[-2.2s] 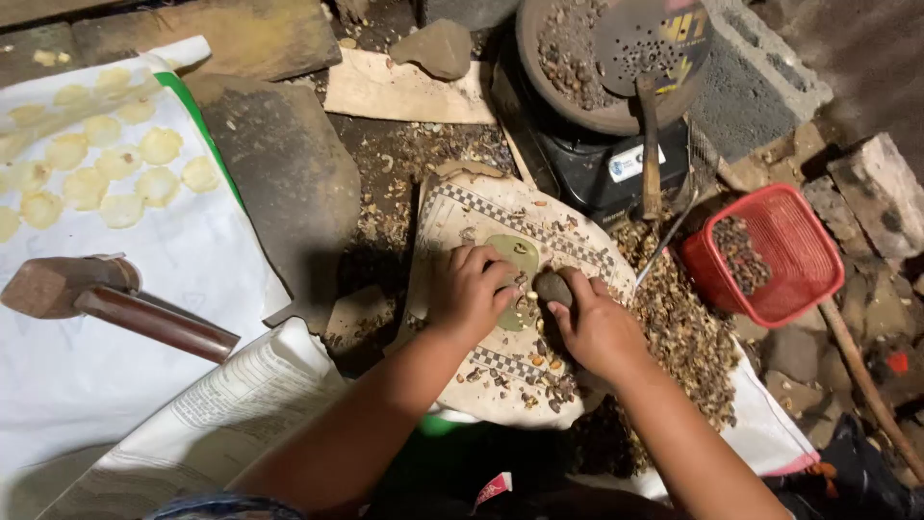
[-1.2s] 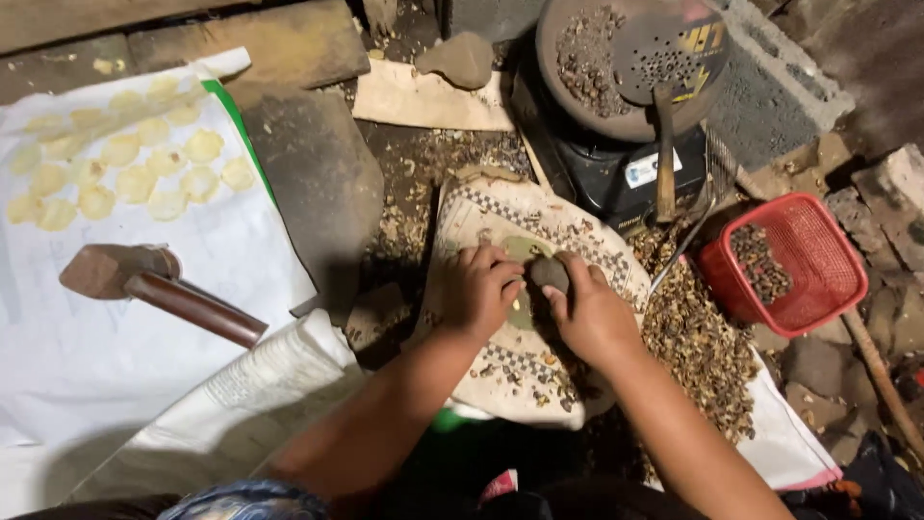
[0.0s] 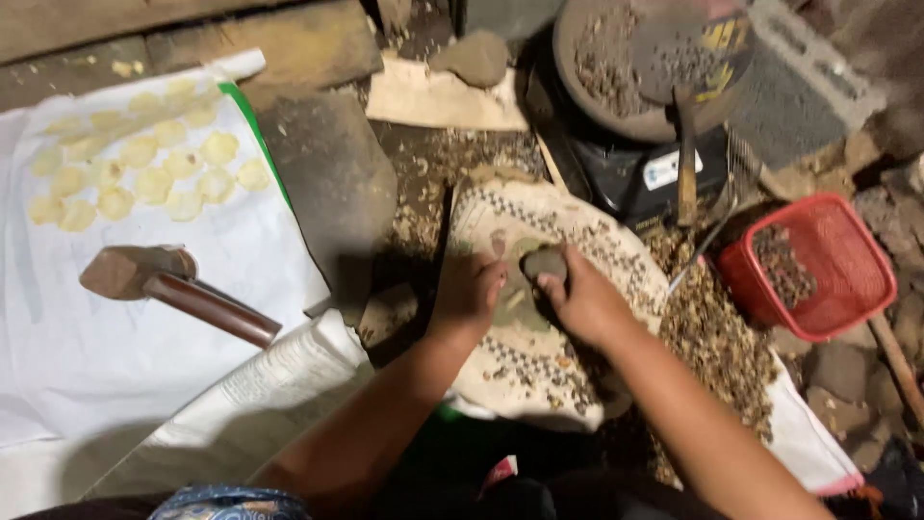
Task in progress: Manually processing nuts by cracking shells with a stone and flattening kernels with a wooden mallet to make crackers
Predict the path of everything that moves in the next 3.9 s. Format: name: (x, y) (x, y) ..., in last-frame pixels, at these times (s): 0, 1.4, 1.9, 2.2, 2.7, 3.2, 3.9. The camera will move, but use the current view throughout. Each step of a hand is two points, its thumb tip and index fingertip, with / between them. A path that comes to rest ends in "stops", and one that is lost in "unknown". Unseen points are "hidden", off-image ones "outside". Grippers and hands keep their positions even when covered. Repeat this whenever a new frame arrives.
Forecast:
round grey stone: (544, 264) (539, 256) (528, 276) (505, 280) (518, 272) (586, 284) (588, 281)
left hand: (503, 284)/(499, 283) (495, 284)/(494, 273) (511, 284)/(504, 274) (491, 286)/(491, 262) (498, 291)/(503, 268) (480, 306)/(493, 281) (424, 474)/(428, 464)
right hand: (543, 281)/(556, 252) (542, 279)/(555, 251) (535, 305)/(537, 273) (513, 307)/(512, 269) (517, 297)/(525, 262) (587, 349)/(595, 297) (653, 410)/(653, 399)

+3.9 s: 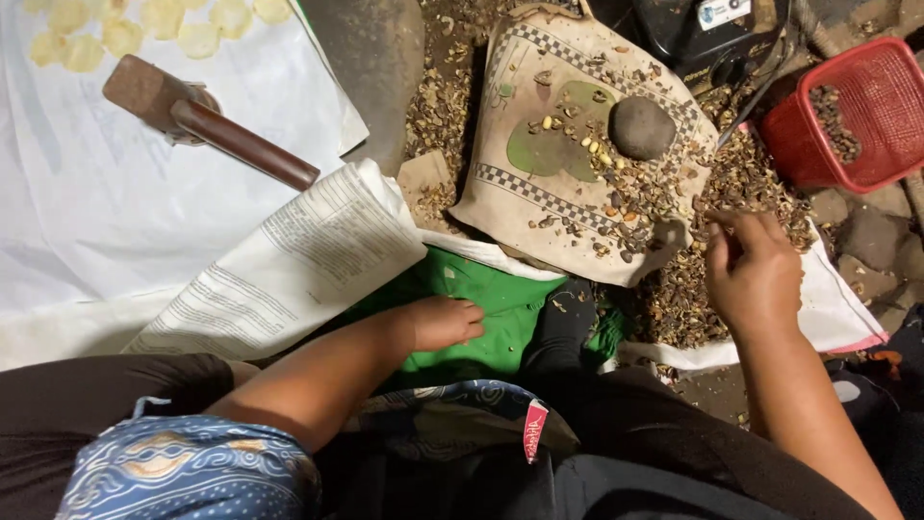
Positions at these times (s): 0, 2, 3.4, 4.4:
brown mallet with wooden handle: (199, 118) (199, 118) outside (93, 11)
handful of pale nut kernels: (598, 152) (554, 161) hidden hidden
left hand: (465, 340)/(468, 331) (573, 153)/(574, 153) (150, 97)/(140, 83) (103, 102)/(95, 91)
right hand: (719, 231)/(718, 222) (596, 144)/(590, 122) outside (102, 34)/(135, 17)

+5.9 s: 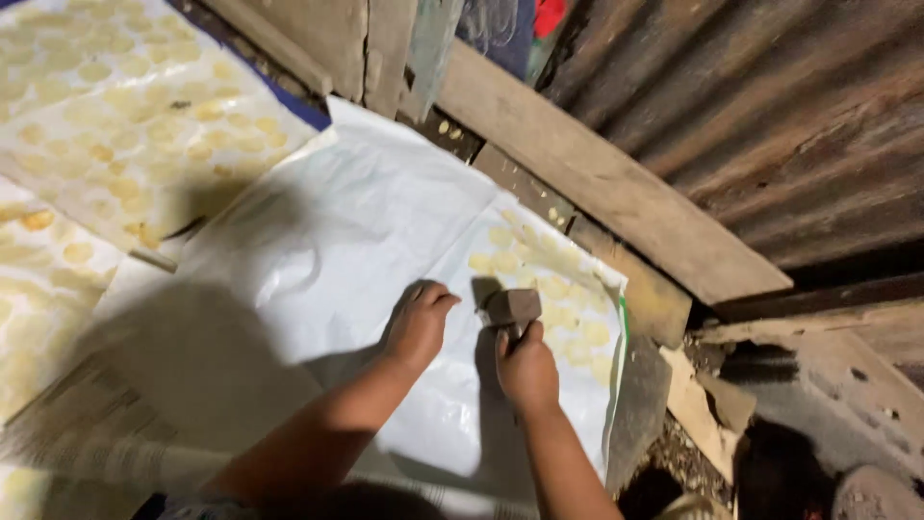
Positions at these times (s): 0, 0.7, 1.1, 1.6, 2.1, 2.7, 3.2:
brown mallet with wooden handle: (514, 318) (513, 314) (525, 285) (597, 230) (495, 288) (471, 282) (476, 291)
left hand: (451, 303)/(457, 301) (454, 309)/(456, 300) (421, 296)/(429, 292) (453, 296)/(457, 270) (412, 306)/(419, 292) (418, 299)/(426, 273) (421, 310)/(433, 291)
right hand: (504, 334)/(525, 334) (501, 338)/(522, 339) (512, 308)/(535, 312) (564, 249)/(570, 265) (489, 296)/(509, 302) (465, 304)/(489, 302) (469, 313)/(490, 312)

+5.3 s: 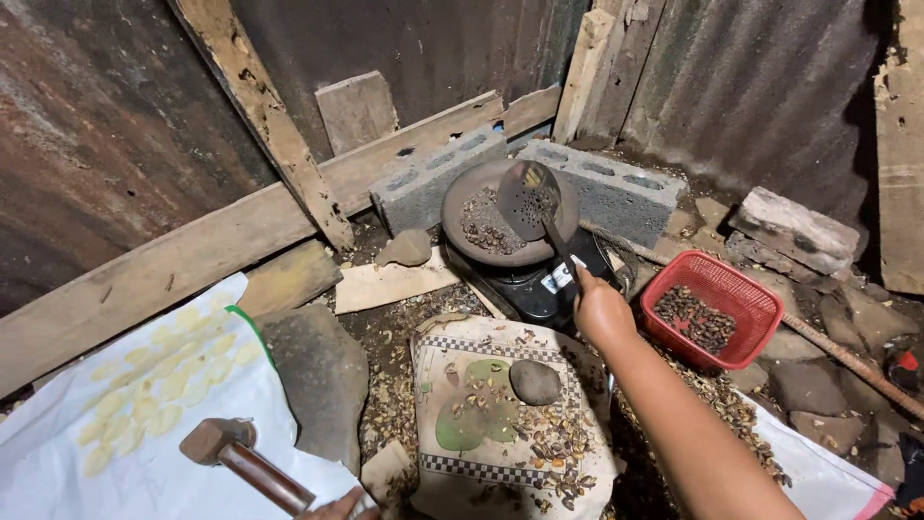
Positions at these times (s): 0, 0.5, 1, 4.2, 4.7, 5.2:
perforated ladle with wooden handle: (547, 222) (532, 238) (536, 237) (534, 239) (518, 241) (527, 240)

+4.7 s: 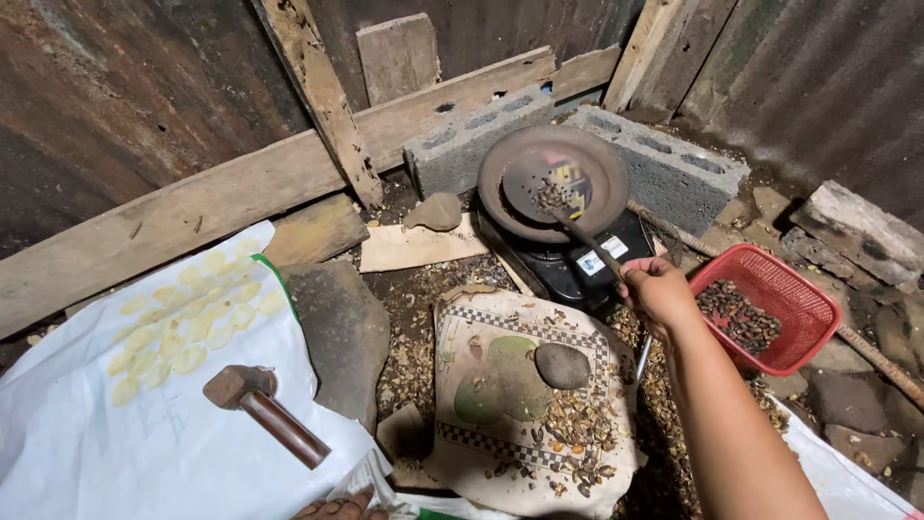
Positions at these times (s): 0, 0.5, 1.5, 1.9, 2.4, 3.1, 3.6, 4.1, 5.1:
round grey stone: (562, 365) (562, 365) (562, 365) (562, 365) (562, 365) (562, 365) (561, 368) (539, 377) (513, 374)
perforated ladle with wooden handle: (562, 217) (572, 216) (589, 190) (588, 163) (574, 209) (582, 211) (572, 209) stops
handful of dark roasted nuts: (554, 195) (557, 194) (564, 170) (530, 207) hidden hidden hidden hidden hidden
right hand: (629, 270)/(626, 270) (629, 274)/(629, 273) (649, 264)/(653, 256) (653, 249)/(663, 235) (626, 255)/(627, 255) (625, 266)/(619, 260) (546, 380)/(556, 348) (530, 389)/(539, 357) (511, 385)/(517, 352)

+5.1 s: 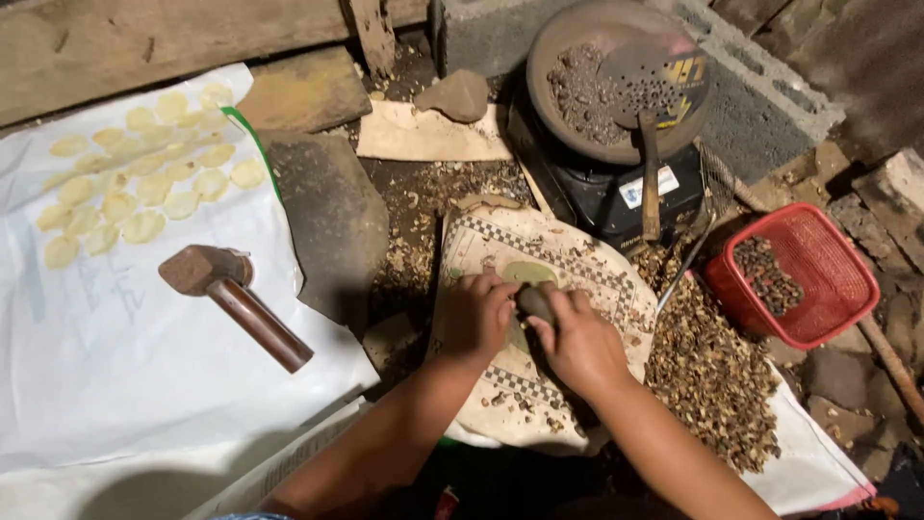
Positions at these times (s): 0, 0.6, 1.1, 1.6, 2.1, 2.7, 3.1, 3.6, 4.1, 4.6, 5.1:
round grey stone: (536, 303) (559, 299) (559, 312) (549, 282) (523, 292) (533, 301) (526, 291) (537, 299) (538, 280) (530, 279) (517, 279)
left hand: (510, 303)/(515, 290) (520, 302)/(521, 288) (527, 302)/(526, 293) (505, 298)/(507, 290) (508, 305)/(503, 286) (515, 300)/(512, 294) (501, 297)/(504, 285) (514, 299)/(510, 293) (498, 301)/(497, 288) (508, 299)/(503, 278) (489, 300)/(490, 294)
right hand: (538, 317)/(549, 282) (558, 309)/(574, 285) (559, 325)/(566, 293) (546, 295)/(560, 272) (530, 306)/(539, 270) (540, 324)/(544, 288) (533, 302)/(540, 268) (541, 324)/(546, 289) (541, 296)/(551, 267) (526, 301)/(536, 273) (523, 294)/(529, 267)

